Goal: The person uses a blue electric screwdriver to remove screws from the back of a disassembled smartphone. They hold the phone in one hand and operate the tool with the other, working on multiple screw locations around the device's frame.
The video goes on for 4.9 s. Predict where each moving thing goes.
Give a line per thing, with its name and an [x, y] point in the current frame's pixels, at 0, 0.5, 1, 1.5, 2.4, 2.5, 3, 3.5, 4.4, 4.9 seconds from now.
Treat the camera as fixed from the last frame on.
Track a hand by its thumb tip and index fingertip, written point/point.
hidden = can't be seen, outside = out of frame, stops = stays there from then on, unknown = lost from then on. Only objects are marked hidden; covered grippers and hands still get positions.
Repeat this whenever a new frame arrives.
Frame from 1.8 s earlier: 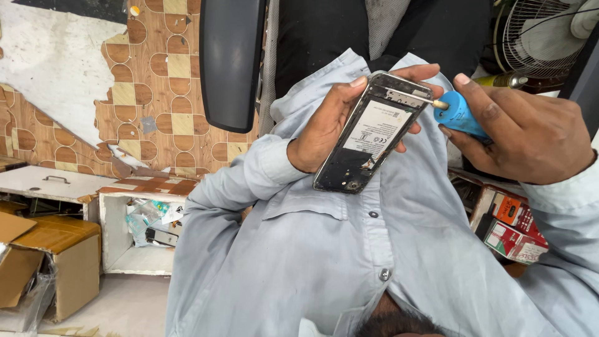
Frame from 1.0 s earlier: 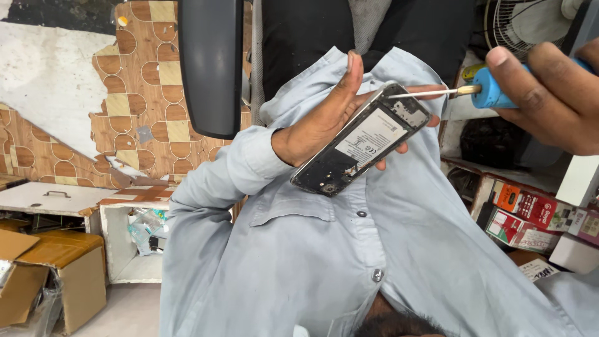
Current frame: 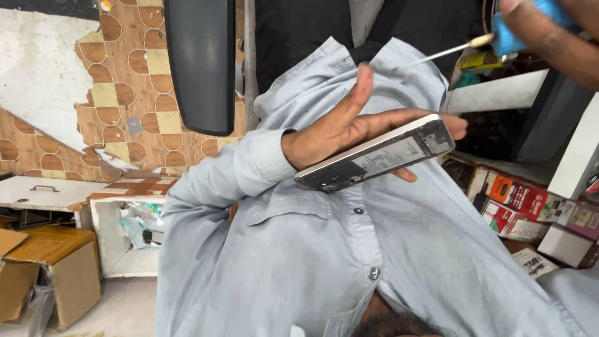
smartphone with exposed battery: [378, 155] [322, 81] [232, 80] [252, 73] [257, 81] [252, 79] [260, 82] [359, 135] [258, 40] [226, 54]
blue electric screwdriver: [524, 26] [427, 124] [353, 166] [351, 159] [353, 163] [352, 161] [350, 161] [478, 82] [386, 118] [375, 132]
left hand: [354, 68]/[441, 112] [256, 40]/[332, 8] [121, 127]/[124, 16] [144, 135]/[131, 36] [150, 139]/[136, 28] [148, 140]/[127, 34] [161, 145]/[155, 52] [349, 65]/[405, 87] [227, 47]/[292, 13] [228, 49]/[267, 22]
right hand: [520, 72]/[499, 20] [428, 146]/[419, 88] [348, 184]/[329, 143] [346, 177]/[328, 138] [345, 177]/[331, 141] [347, 176]/[332, 138] [346, 178]/[330, 140] [427, 107]/[462, 55] [368, 116]/[364, 80] [361, 141]/[362, 89]

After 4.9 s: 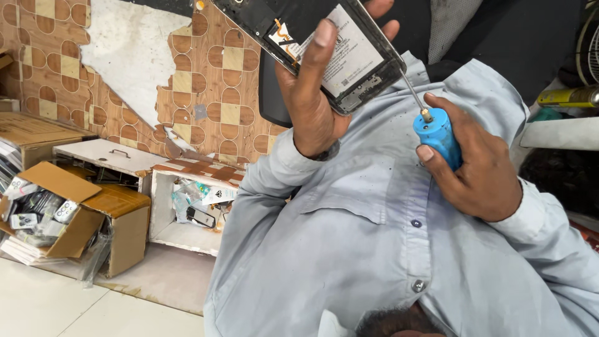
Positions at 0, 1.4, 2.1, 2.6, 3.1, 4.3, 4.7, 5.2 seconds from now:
smartphone with exposed battery: [314, 39] [332, 48] [333, 43] [332, 38] [329, 38] [421, 109] [399, 46] [318, 48]
blue electric screwdriver: [438, 140] [438, 145] [440, 152] [435, 158] [444, 154] [522, 101] [472, 111] [437, 144]
left hand: [318, 33]/[357, 16] [354, 58]/[367, 37] [353, 51]/[373, 39] [347, 41]/[361, 40] [343, 46]/[349, 37] [411, 111]/[435, 64] [298, 54]/[371, 15] [192, 53]/[316, 4]
right hand: [421, 148]/[433, 96] [420, 153]/[432, 103] [429, 155]/[413, 114] [429, 160]/[404, 121] [435, 155]/[414, 115] [479, 95]/[504, 78] [444, 97]/[466, 81] [421, 159]/[427, 106]

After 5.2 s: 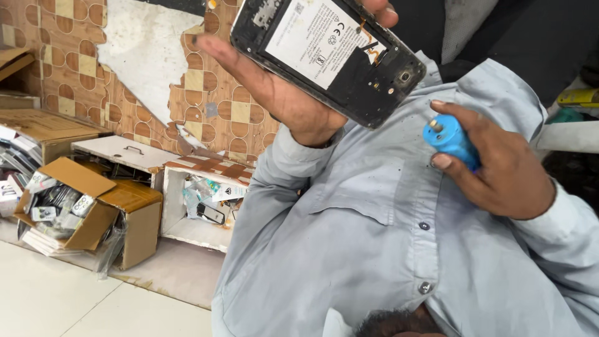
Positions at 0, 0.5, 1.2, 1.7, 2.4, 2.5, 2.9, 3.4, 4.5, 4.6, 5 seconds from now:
smartphone with exposed battery: [328, 47] [339, 45] [339, 48] [326, 47] [354, 46] [350, 44] [329, 40] [323, 51] [398, 64] [403, 67] [399, 63]
blue electric screwdriver: [452, 144] [443, 156] [438, 168] [422, 166] [438, 161] [437, 162] [431, 162] [432, 160] [458, 166] stops
left hand: [201, 55]/[326, 2] [234, 5]/outside [225, 7]/outside [173, 46]/[319, 0] [240, 4]/outside [232, 0]/outside [187, 29]/outside [185, 64]/outside outside/[454, 27] outside/[467, 20] outside/[447, 16]
right hand: [435, 160]/[441, 105] [436, 172]/[438, 113] [425, 189]/[414, 131] [410, 185]/[389, 140] [433, 179]/[431, 118] [429, 181]/[427, 120] [420, 179]/[419, 117] [422, 178]/[404, 126] [462, 182]/[453, 130] [462, 182]/[452, 133] [461, 183]/[454, 128]

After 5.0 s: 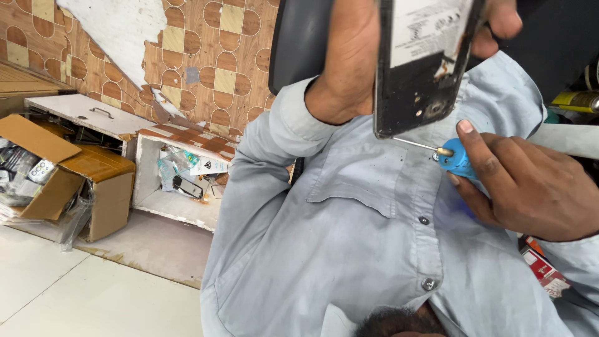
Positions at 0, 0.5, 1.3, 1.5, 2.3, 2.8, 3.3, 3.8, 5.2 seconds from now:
smartphone with exposed battery: [424, 47] [365, 37] [404, 35] [399, 22] [421, 38] [391, 20] [349, 38] [379, 16] [425, 113]
blue electric screwdriver: [461, 161] [458, 164] [451, 163] [439, 163] [456, 156] [451, 161] [451, 160] [462, 161] [453, 175]
left hand: outside [199, 24]/outside outside outside outside/[484, 4] outside [182, 56]/outside outside [435, 16]/[496, 69]
right hand: [458, 177]/[463, 122] [446, 183]/[445, 123] [438, 183]/[427, 122] [428, 185]/[417, 125] [454, 171]/[456, 118] [439, 181]/[440, 117] [437, 179]/[429, 121] [455, 180]/[455, 125] [452, 196]/[433, 148]

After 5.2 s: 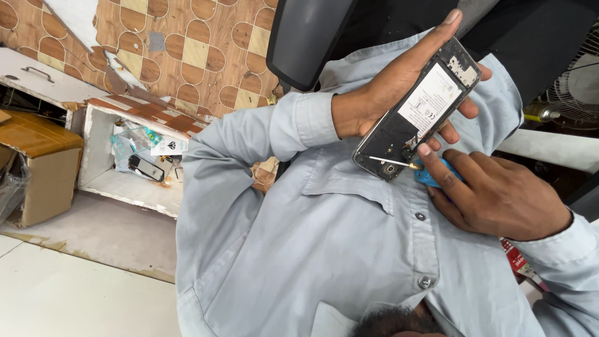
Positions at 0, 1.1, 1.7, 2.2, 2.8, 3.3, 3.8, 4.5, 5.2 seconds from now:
smartphone with exposed battery: [418, 110] [414, 46] [408, 43] [436, 52] [451, 63] [437, 50] [422, 36] [408, 35] [416, 45]
blue electric screwdriver: [437, 173] [447, 179] [450, 177] [457, 174] [441, 172] [444, 172] [449, 172] [431, 154] [420, 151]
left hand: [445, 11]/[489, 74] outside/[464, 13] outside outside/[513, 6] outside/[521, 28] outside/[493, 25] outside [247, 32]/outside [238, 75]/outside
right hand: [433, 193]/[422, 146] [434, 197]/[431, 136] [442, 193]/[435, 132] [454, 193]/[448, 142] [436, 189]/[435, 137] [439, 186]/[444, 133] [442, 184]/[449, 129] [419, 162]/[446, 108] [407, 158]/[436, 104]

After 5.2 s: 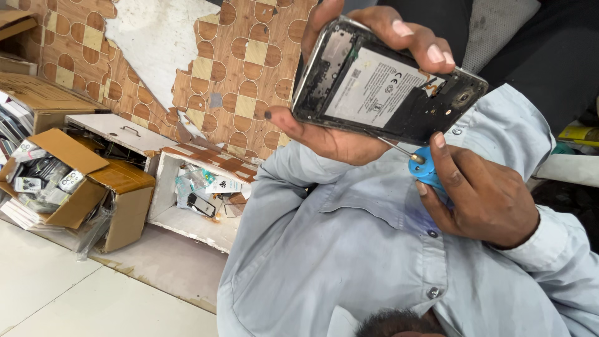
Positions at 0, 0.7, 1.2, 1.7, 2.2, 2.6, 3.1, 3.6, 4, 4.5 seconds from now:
smartphone with exposed battery: [387, 86] [387, 84] [389, 92] [393, 96] [397, 94] [402, 98] [408, 100] [407, 101] [411, 102] [418, 105]
blue electric screwdriver: [431, 173] [437, 170] [437, 171] [432, 173] [431, 173] [430, 174] [429, 172] [429, 172] [429, 172] [500, 159]
left hand: [263, 118]/outside [271, 105]/[335, 16] [275, 113]/[332, 28] [274, 121]/[321, 36] [274, 116]/[326, 31] [283, 117]/[335, 32] [286, 118]/[344, 37] [286, 121]/[348, 36] [295, 124]/[360, 44] [379, 52]/[465, 40]
right hand: [423, 181]/[436, 131] [434, 182]/[443, 131] [433, 182]/[443, 132] [425, 184]/[439, 133] [426, 182]/[438, 133] [425, 182]/[437, 132] [425, 180]/[433, 132] [425, 182]/[431, 134] [426, 183]/[431, 133] [481, 172]/[500, 115]

